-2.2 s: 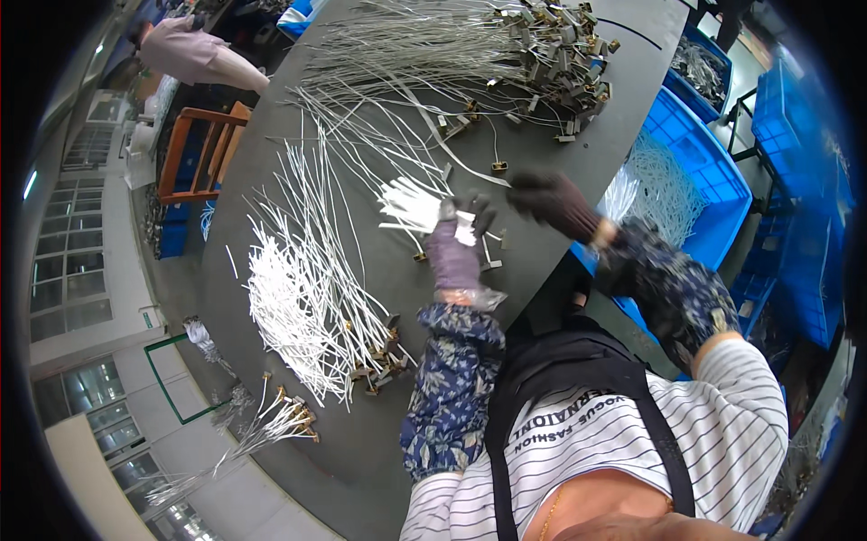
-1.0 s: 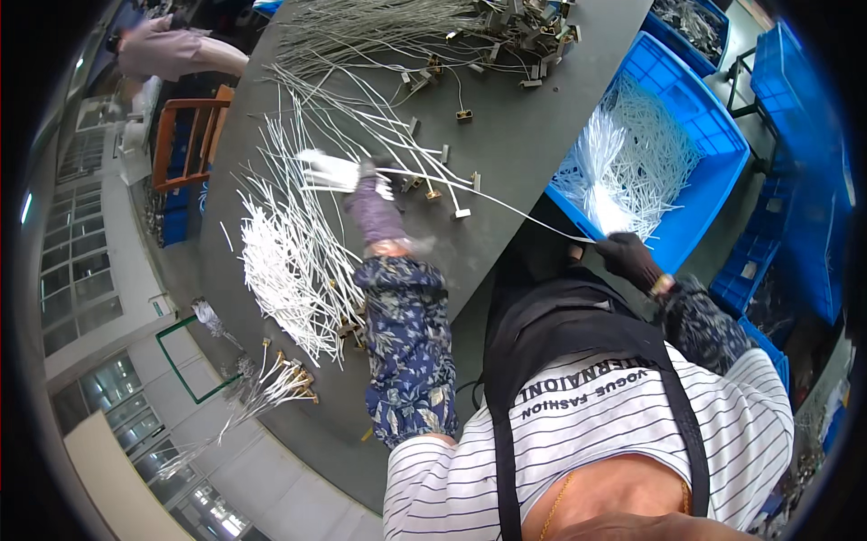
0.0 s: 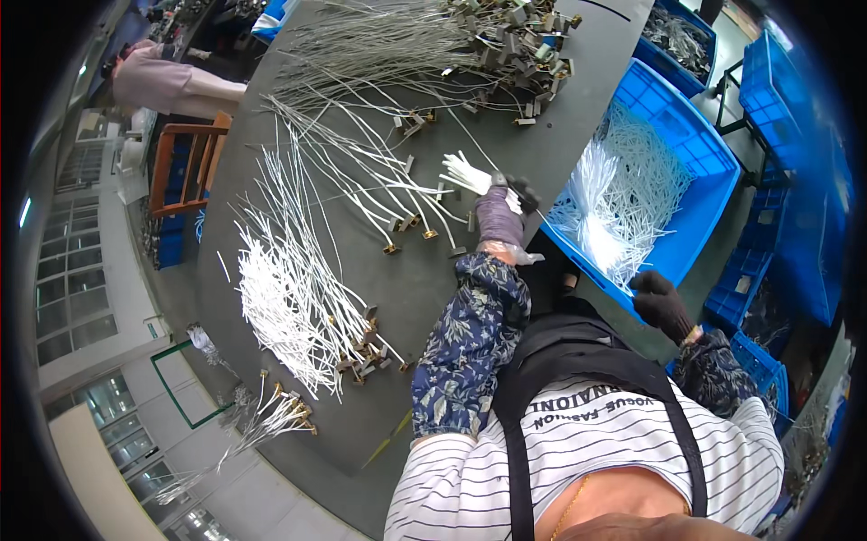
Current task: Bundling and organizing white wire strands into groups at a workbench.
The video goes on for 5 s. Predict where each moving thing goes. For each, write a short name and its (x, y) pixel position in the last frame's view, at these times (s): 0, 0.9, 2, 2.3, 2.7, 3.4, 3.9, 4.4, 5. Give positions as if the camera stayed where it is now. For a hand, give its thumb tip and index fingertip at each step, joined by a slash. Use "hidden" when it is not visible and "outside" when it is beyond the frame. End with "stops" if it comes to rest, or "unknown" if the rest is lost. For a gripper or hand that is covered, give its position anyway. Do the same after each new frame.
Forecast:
bunch of short white sleeves: (477, 181) (498, 199) (404, 192) (454, 179) (330, 168) (388, 205) (375, 202) (369, 209) (368, 198)
wire with metal end bracket: (528, 204) (511, 207) hidden hidden hidden hidden hidden hidden hidden
wire with metal end bracket: hidden hidden (390, 155) (498, 196) (496, 215) (474, 310) stops
left hand: (497, 171)/(508, 175) (494, 191)/(495, 196) (424, 183)/(439, 180) (475, 172)/(490, 173) (353, 149)/(367, 146) (405, 198)/(409, 197) (400, 195)/(408, 195) (398, 205)/(406, 205) (399, 198)/(404, 201)
right hand: (639, 302)/(637, 298) (632, 309)/(633, 312) (489, 138)/(484, 130) (636, 318)/(638, 319) (654, 319)/(657, 323) (649, 328)/(654, 329) stops

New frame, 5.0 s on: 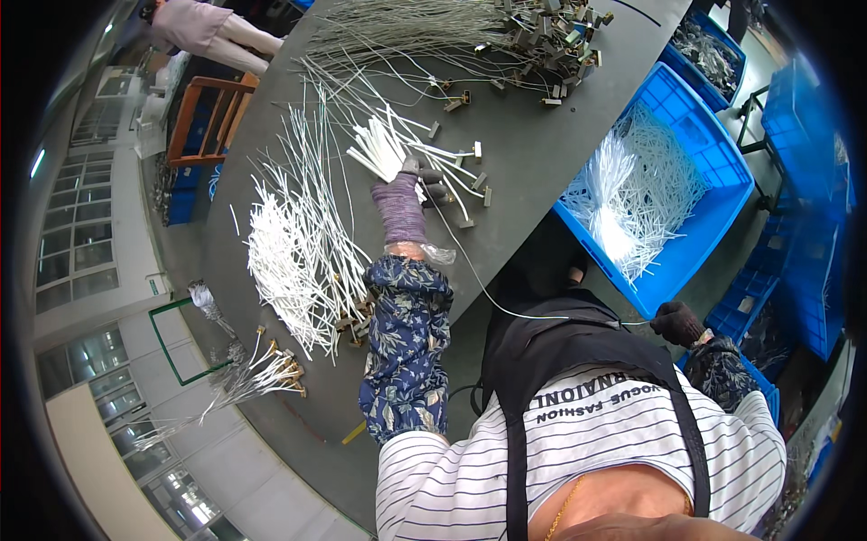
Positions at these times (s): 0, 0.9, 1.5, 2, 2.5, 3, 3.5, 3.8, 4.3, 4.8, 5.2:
bunch of short white sleeves: (386, 156) (403, 226) (385, 169) (372, 173) (453, 146) (347, 111) (445, 155) (443, 169) (396, 169) (392, 119) (338, 125)
wire with metal end bracket: (478, 279) (496, 253) (441, 180) hidden hidden hidden hidden hidden hidden hidden hidden
wire with metal end bracket: hidden hidden hidden hidden (489, 155) (507, 180) (493, 176) (409, 122) hidden hidden hidden
wire with metal end bracket: hidden hidden hidden hidden hidden hidden hidden hidden (394, 79) (505, 175) (495, 180)
left hand: (417, 158)/(421, 162) (421, 208)/(436, 208) (428, 169)/(430, 166) (396, 174)/(401, 182) (473, 140)/(485, 144) (377, 95)/(389, 98) (470, 165)/(481, 158) (464, 173)/(458, 166) (420, 161)/(433, 163) (414, 109)/(425, 109) (358, 107)/(371, 106)
right hand: (655, 325)/(661, 326) (643, 328)/(644, 332) (566, 246)/(563, 248) (462, 130)/(468, 107) (593, 271)/(595, 267) (646, 329)/(654, 325) (627, 301)/(632, 295) (497, 207)/(498, 184) (472, 118)/(474, 117) (642, 321)/(645, 335) (643, 315)/(642, 326)

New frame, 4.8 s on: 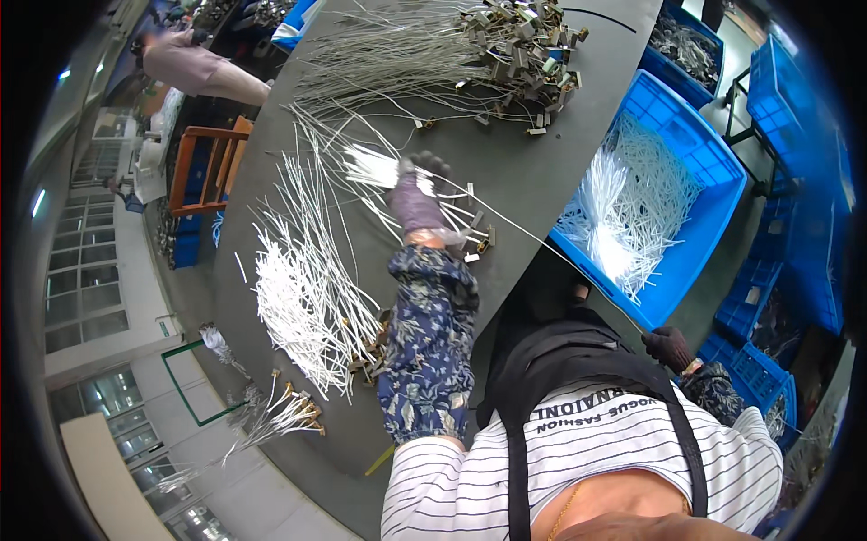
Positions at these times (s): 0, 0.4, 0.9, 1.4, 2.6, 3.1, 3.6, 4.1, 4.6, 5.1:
bunch of short white sleeves: (382, 170) (331, 181) (476, 199) (440, 205) (456, 173) (326, 166) (337, 209) (482, 213) (442, 208) (389, 218)
wire with metal end bracket: (497, 214) (488, 221) (496, 204) (390, 171) hidden hidden hidden hidden hidden hidden
wire with metal end bracket: hidden hidden hidden hidden (505, 201) (485, 205) (476, 228) (491, 214) (399, 157) hidden
left hand: (402, 158)/(413, 156) (348, 162)/(361, 159) (502, 208)/(507, 199) (457, 213)/(457, 214) (480, 171)/(492, 175) (348, 143)/(364, 143) (355, 192)/(372, 192) (502, 220)/(502, 216) (463, 213)/(463, 211) (416, 218)/(432, 224)
right hand: (646, 335)/(650, 348) (646, 330)/(646, 340) (628, 313)/(631, 321) (468, 227)/(473, 211) (627, 329)/(633, 332) (642, 329)/(645, 336) (641, 331)/(645, 338) (617, 317)/(620, 319) (467, 229)/(466, 210) (459, 137)/(460, 130)

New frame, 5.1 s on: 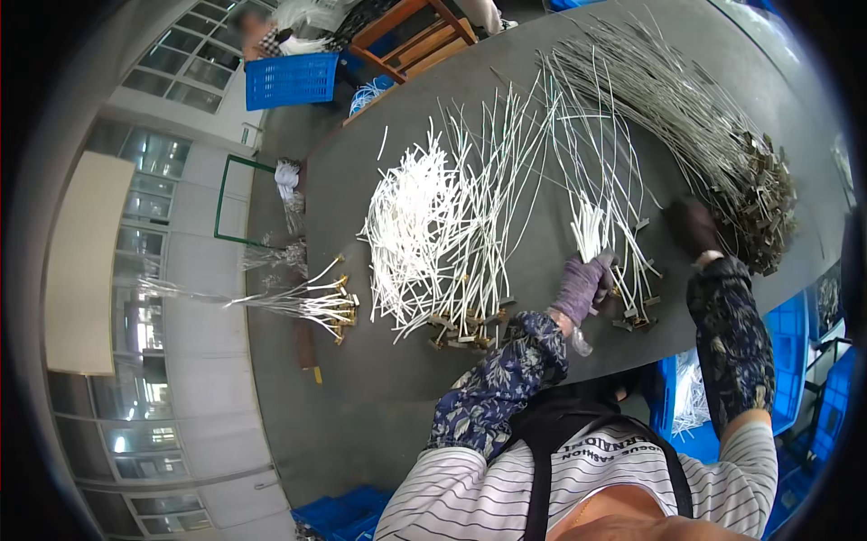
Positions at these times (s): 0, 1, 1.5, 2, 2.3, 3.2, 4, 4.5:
bunch of short white sleeves: (589, 233) (580, 162) (607, 198) (598, 236) (616, 250) (657, 280) (631, 182) (630, 221)
wire with metal end bracket: (643, 130) (658, 309) (652, 303) (612, 251) hidden hidden hidden hidden
wire with metal end bracket: hidden hidden hidden hidden hidden (676, 241) (671, 326) (652, 291)
left hand: (613, 253)/(616, 268) (612, 168)/(617, 176) (636, 212)/(643, 230) (615, 265)/(606, 267) (618, 274)/(614, 278) (674, 297)/(677, 297) (657, 192)/(657, 198) (646, 248)/(641, 254)
right hand: (668, 214)/(672, 210) (672, 464)/(666, 473) (672, 461)/(667, 466) (661, 371)/(659, 367) (652, 306)/(674, 279) (692, 348)/(696, 338) (661, 485)/(657, 484) (668, 423)/(668, 414)

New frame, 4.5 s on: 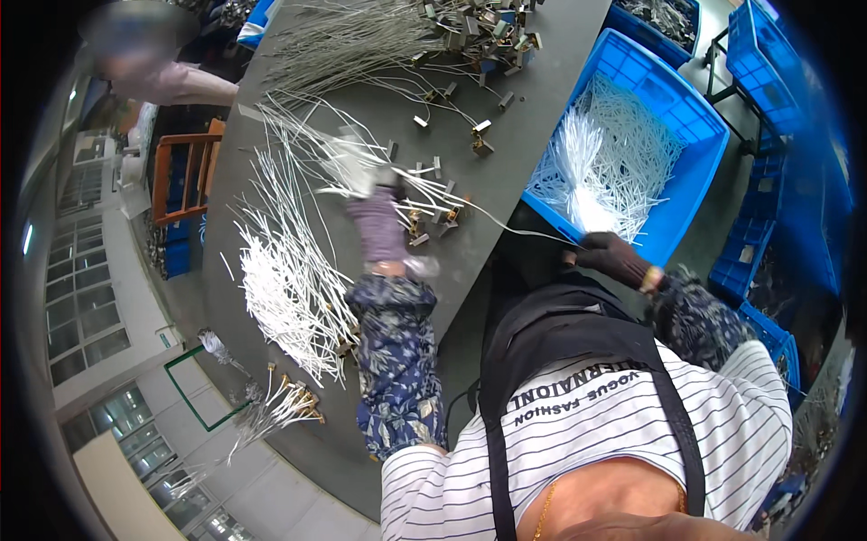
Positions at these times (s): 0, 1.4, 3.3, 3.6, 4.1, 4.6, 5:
bunch of short white sleeves: (355, 168) (460, 164) (307, 197) (301, 191) (301, 191) (471, 216) (404, 208)
wire with metal end bracket: hidden (494, 169) (447, 272) (448, 274) (446, 275) (482, 214) (372, 191)
left hand: (386, 170)/(393, 176) (476, 163)/(492, 168) (316, 183)/(333, 179) (319, 178)/(334, 177) (322, 176)/(338, 179) (473, 218)/(483, 211) (438, 201)/(428, 201)
right hand: (580, 261)/(578, 252) (589, 259)/(589, 261) (641, 299)/(647, 302) (642, 298)/(647, 302) (642, 298)/(647, 302) (623, 282)/(631, 293) (504, 207)/(499, 208)

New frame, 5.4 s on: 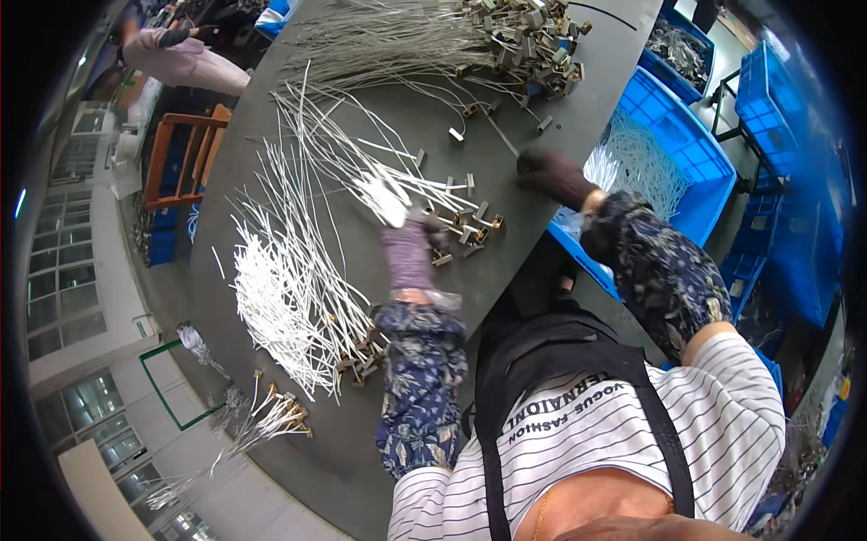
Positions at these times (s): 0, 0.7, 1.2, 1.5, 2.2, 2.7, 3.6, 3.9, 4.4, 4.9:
bunch of short white sleeves: (386, 202) (441, 148) (460, 152) (375, 201) (385, 215) (386, 167) (339, 221) (381, 213) (399, 202) (440, 160)
wire with metal end bracket: (454, 89) (551, 217) (547, 212) (484, 224) hidden hidden hidden hidden hidden hidden
wire with metal end bracket: hidden hidden hidden hidden (399, 134) (514, 231) (461, 235) (363, 179) hidden hidden
wire with metal end bracket: hidden hidden hidden hidden hidden hidden hidden hidden (415, 117) (529, 207)
left hand: (426, 202)/(431, 203) (468, 135)/(481, 139) (506, 159)/(515, 162) (429, 186)/(439, 191) (414, 197)/(426, 199) (412, 152)/(425, 153) (383, 195)/(396, 196) (396, 213)/(395, 218) (427, 192)/(438, 193) (465, 150)/(474, 151)
right hand: (525, 180)/(524, 170) (666, 350)/(666, 351) (658, 338)/(656, 338) (613, 290)/(609, 287) (489, 152)/(490, 142) (652, 331)/(653, 335) (607, 276)/(605, 279) (472, 229)/(467, 206) (473, 168)/(472, 164) (643, 322)/(646, 317)

